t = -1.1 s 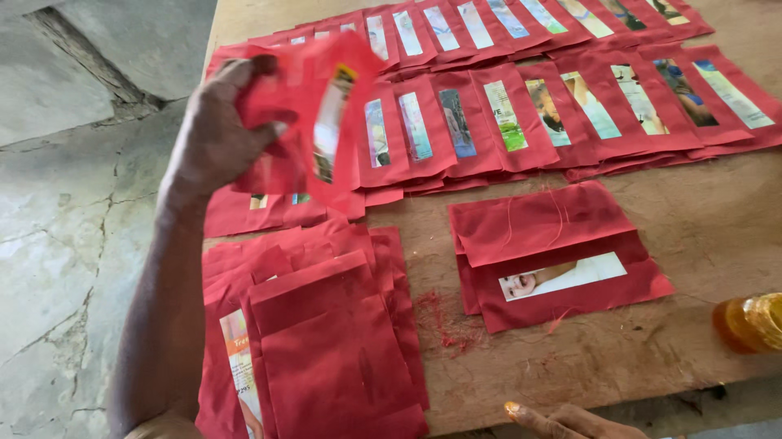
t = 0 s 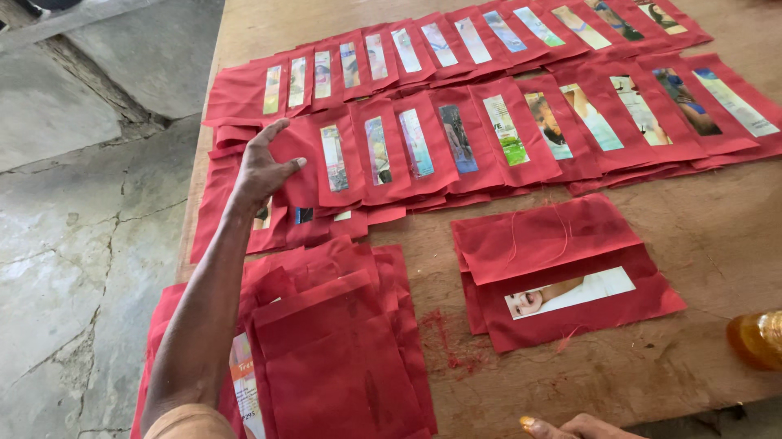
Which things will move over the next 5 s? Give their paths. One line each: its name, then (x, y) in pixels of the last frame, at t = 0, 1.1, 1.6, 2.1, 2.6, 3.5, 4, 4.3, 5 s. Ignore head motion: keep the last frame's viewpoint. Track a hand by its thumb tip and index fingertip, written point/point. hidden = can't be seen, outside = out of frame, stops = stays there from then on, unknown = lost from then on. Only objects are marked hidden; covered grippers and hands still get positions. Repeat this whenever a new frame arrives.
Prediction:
red fabric piece with yellow-green picture strip: (318, 159) (362, 179) stops
red fabric piece with baby photo strip: (563, 271) (540, 271) (542, 279) (539, 293) (369, 339) (347, 191) (434, 180) (548, 294) (562, 370)
left hand: (305, 163)/(287, 119) (543, 236)/(550, 228) (564, 249)/(597, 226) (558, 300)/(616, 267) (399, 309)/(475, 254) (406, 184)/(432, 130) (519, 203)/(555, 156) (657, 333)/(737, 310) (637, 364)/(685, 327)
right hand: (573, 435)/(547, 404) outside/(600, 393) (732, 329)/(767, 267) (680, 233)/(681, 210) (680, 232)/(695, 205) (724, 278)/(726, 238) outside outside outside

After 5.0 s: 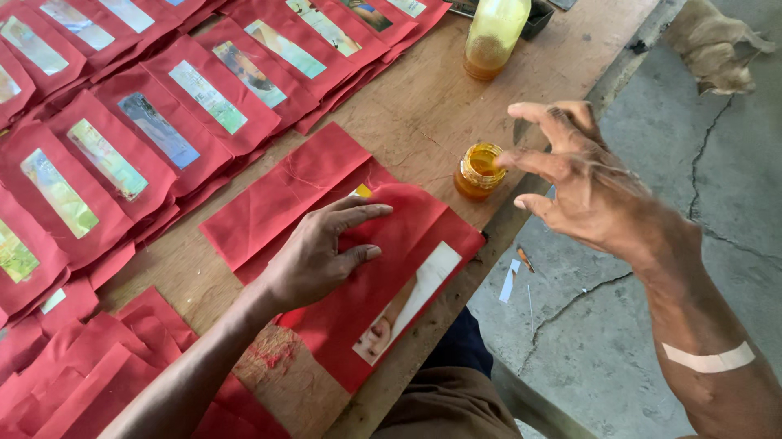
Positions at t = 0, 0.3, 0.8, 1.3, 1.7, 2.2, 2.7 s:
red fabric piece with baby photo strip: (381, 280) (373, 270) (398, 296) (380, 283) (380, 282) (380, 276) (382, 287)
left hand: (381, 254)/(395, 204) (376, 255)/(382, 194) (395, 282)/(412, 208) (376, 266)/(385, 208) (373, 263)/(384, 206) (373, 262)/(387, 213) (386, 289)/(420, 232)
right hand: (518, 209)/(503, 169) (584, 203)/(643, 135) (591, 333)/(627, 243) (460, 333)/(455, 243) (447, 357)/(420, 275) (411, 398)/(372, 338) (519, 223)/(501, 179)

